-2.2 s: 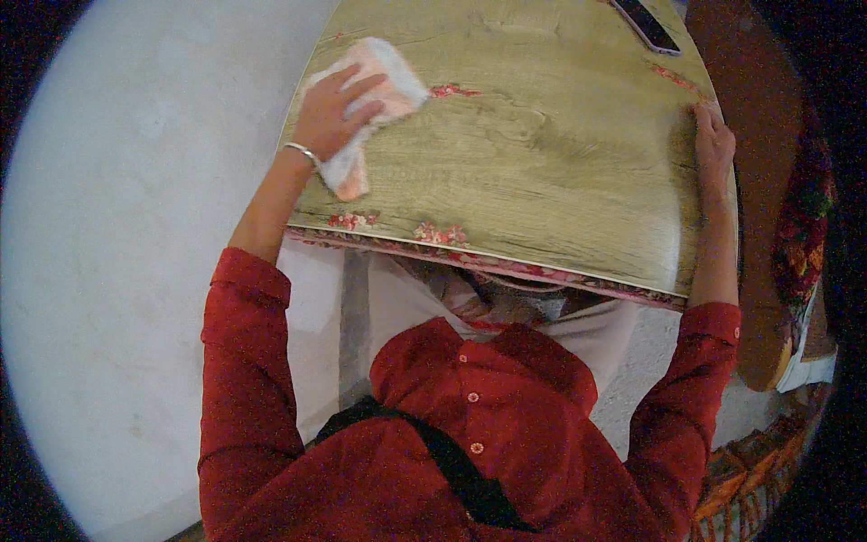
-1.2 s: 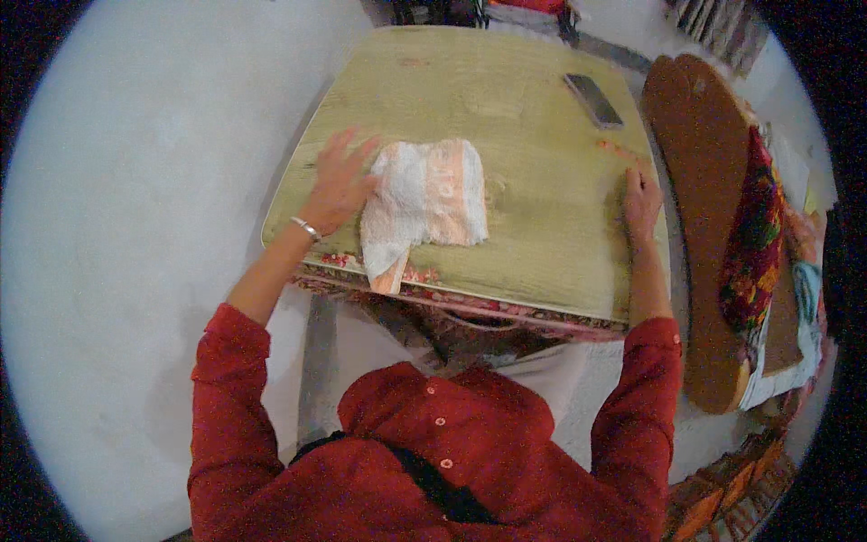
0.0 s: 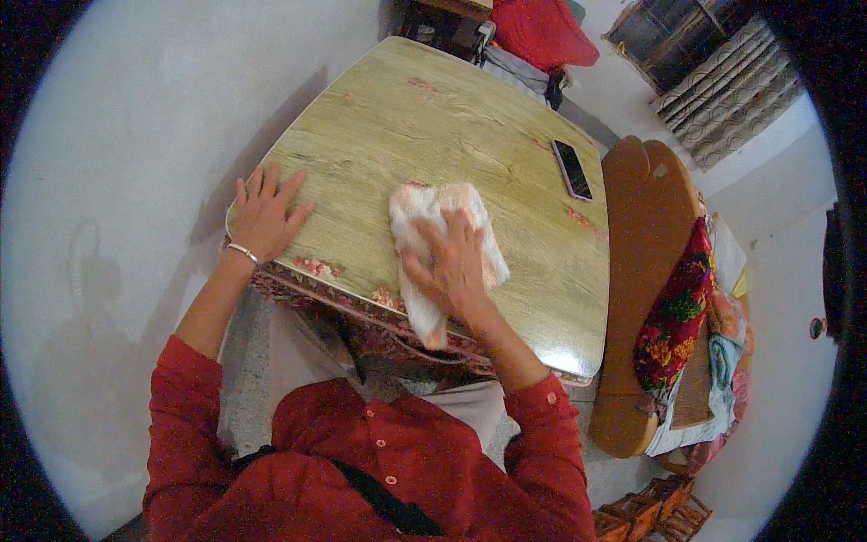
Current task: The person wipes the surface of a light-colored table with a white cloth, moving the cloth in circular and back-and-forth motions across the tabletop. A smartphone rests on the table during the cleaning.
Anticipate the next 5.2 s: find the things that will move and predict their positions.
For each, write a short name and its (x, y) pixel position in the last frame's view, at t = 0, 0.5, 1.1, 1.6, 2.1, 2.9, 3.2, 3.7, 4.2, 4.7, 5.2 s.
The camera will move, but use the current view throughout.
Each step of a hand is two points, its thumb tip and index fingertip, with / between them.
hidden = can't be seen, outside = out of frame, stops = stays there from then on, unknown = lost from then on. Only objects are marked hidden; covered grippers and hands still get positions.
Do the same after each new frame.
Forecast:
white and peach cloth: (444, 247) (509, 218) (566, 249) (585, 287) (564, 297) (586, 292) (562, 262) (587, 271) (589, 294) (560, 299) (544, 265)
right hand: (415, 258)/(424, 223) (470, 209)/(486, 201) (539, 233)/(556, 218) (564, 280)/(579, 265) (538, 308)/(550, 283) (568, 291)/(580, 273) (536, 266)/(547, 244) (570, 260)/(581, 247) (571, 296)/(584, 278) (536, 317)/(546, 290) (518, 281)/(526, 254)

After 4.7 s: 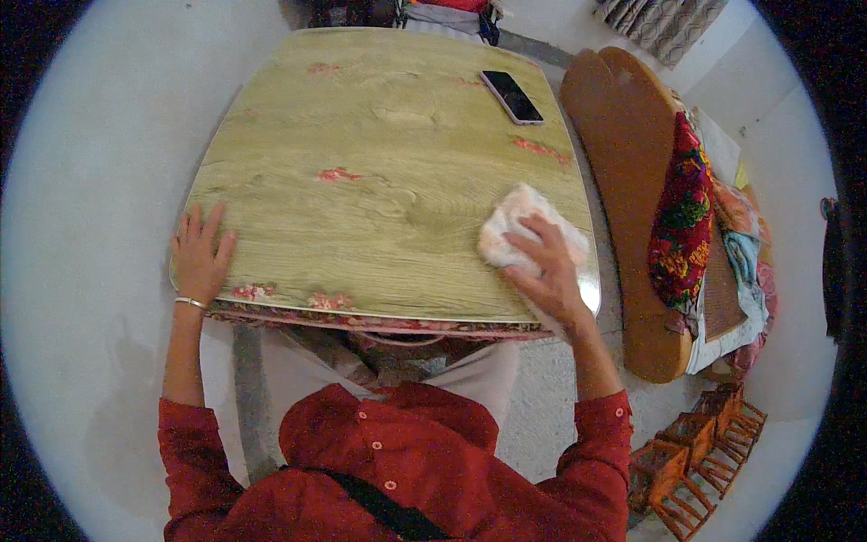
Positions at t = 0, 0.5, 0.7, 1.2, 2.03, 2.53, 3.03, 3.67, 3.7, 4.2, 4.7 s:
white and peach cloth: (532, 241) (503, 208) (542, 236) (510, 224) (561, 224) (526, 234) (504, 203) (484, 200) (481, 210) (497, 171) (518, 179)
right hand: (508, 269)/(511, 236) (476, 236)/(478, 203) (517, 262)/(523, 230) (485, 256)/(486, 222) (538, 240)/(545, 213) (509, 257)/(508, 229) (492, 215)/(494, 191) (479, 208)/(472, 192) (474, 221)/(465, 204) (476, 168)/(474, 156) (501, 166)/(494, 158)

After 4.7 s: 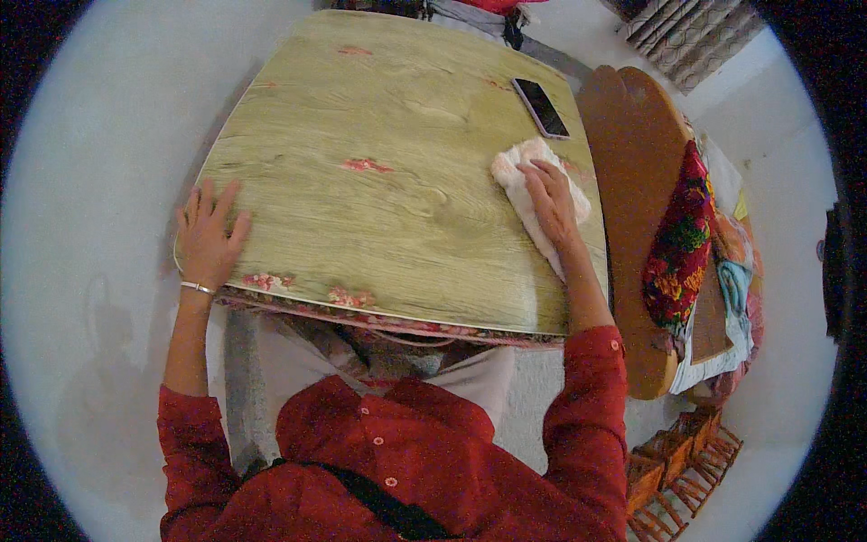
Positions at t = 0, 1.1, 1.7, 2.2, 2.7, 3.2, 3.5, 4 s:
white and peach cloth: (540, 191) (480, 225) (436, 207) (466, 148) (504, 172) (458, 211) (485, 146) (485, 176)
right hand: (526, 177)/(519, 167) (472, 240)/(459, 222) (421, 228)/(412, 211) (447, 144)/(441, 134) (491, 170)/(485, 158) (448, 230)/(436, 210) (464, 138)/(462, 127) (471, 185)/(465, 167)

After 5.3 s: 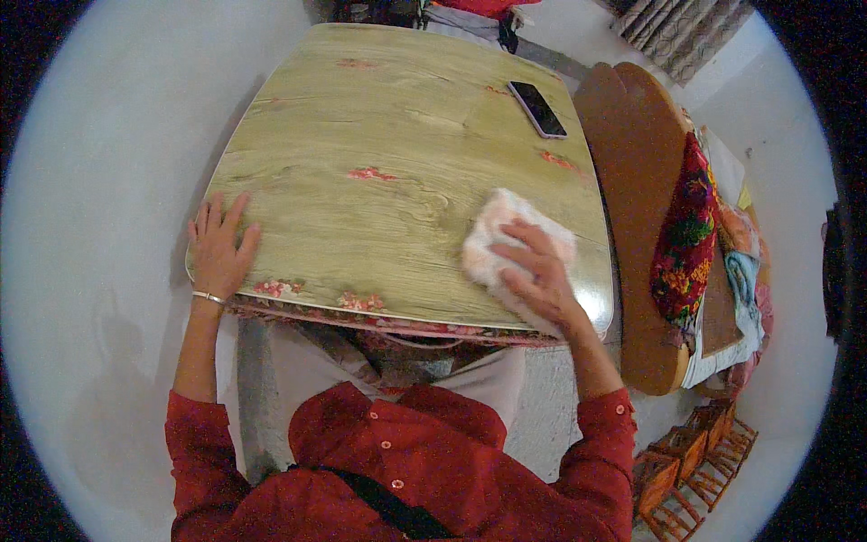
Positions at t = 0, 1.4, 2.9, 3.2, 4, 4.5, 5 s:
white and peach cloth: (519, 249) (581, 248) (394, 192) (424, 217) (369, 266) (424, 244) (272, 174)
left hand: (253, 229)/(241, 196) (242, 226)/(231, 195) (401, 189)/(399, 152) (438, 241)/(456, 203) (376, 294)/(397, 258) (433, 269)/(454, 236) (281, 177)/(286, 147)
right hand: (506, 275)/(496, 250) (569, 251)/(568, 232) (596, 185)/(593, 179) (596, 185)/(588, 184) (589, 185)/(583, 195) (615, 205)/(608, 198) (481, 453)/(485, 450)

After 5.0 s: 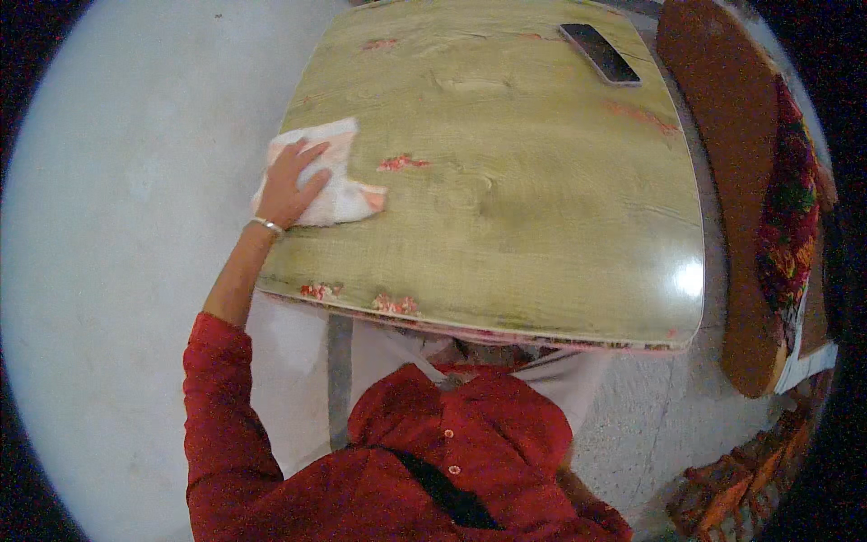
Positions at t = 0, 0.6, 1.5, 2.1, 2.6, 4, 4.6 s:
white and peach cloth: (314, 176) (336, 212) (570, 236) (572, 243) (542, 253) (575, 293) (611, 273)
red plastic stool: hidden hidden (653, 481) (768, 372) (801, 264) (634, 15) (560, 10)
left hand: (324, 178)/(324, 146) (343, 224)/(346, 185) (586, 266)/(589, 220) (595, 282)/(589, 221) (571, 274)/(542, 219) (580, 286)/(547, 279) (616, 265)/(581, 269)
right hand: (561, 439)/(566, 436) (543, 464)/(547, 461) (634, 489)/(639, 483) (758, 379)/(749, 391) (782, 273)/(779, 289) (608, 43)/(607, 50) (527, 40)/(534, 43)

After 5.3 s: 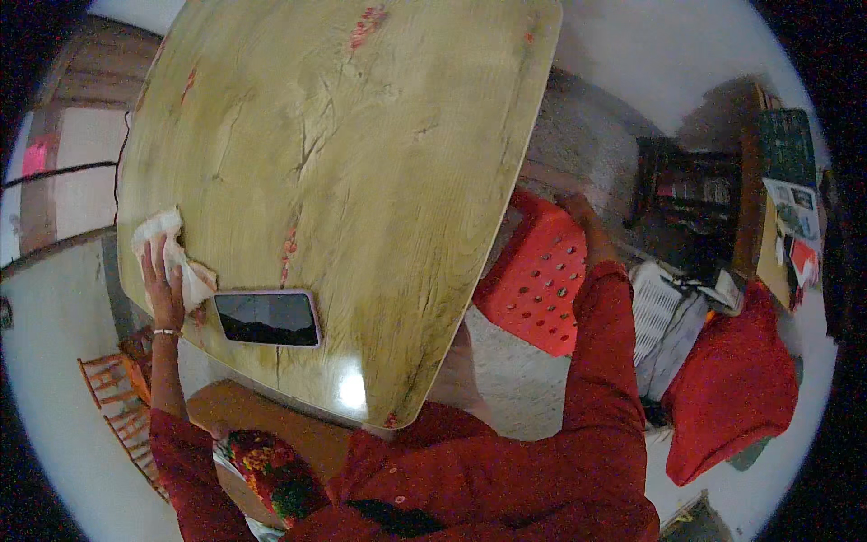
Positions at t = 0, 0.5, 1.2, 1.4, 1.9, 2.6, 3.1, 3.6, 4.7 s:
white and peach cloth: (169, 260) (186, 279) (250, 431) (312, 458) (372, 293) (348, 168) (333, 166) (326, 161) (338, 182)
red plastic stool: (534, 271) (552, 271) hidden hidden hidden hidden hidden hidden hidden
left hand: (177, 264)/(164, 236) (185, 282)/(175, 273) (256, 453)/(245, 439) (314, 479)/(296, 473) (421, 300)/(392, 301) (487, 332)/(470, 342) (539, 326)/(530, 319) (506, 360)/(505, 364) (509, 378)/(489, 371)
right hand: (560, 213)/(566, 220) (612, 90)/(617, 74) (428, 74)/(388, 50) (431, 64)/(391, 40) (404, 84)/(361, 58) (364, 173)/(310, 177) (340, 165)/(289, 168) (332, 163)/(282, 161) (343, 206)/(299, 195)

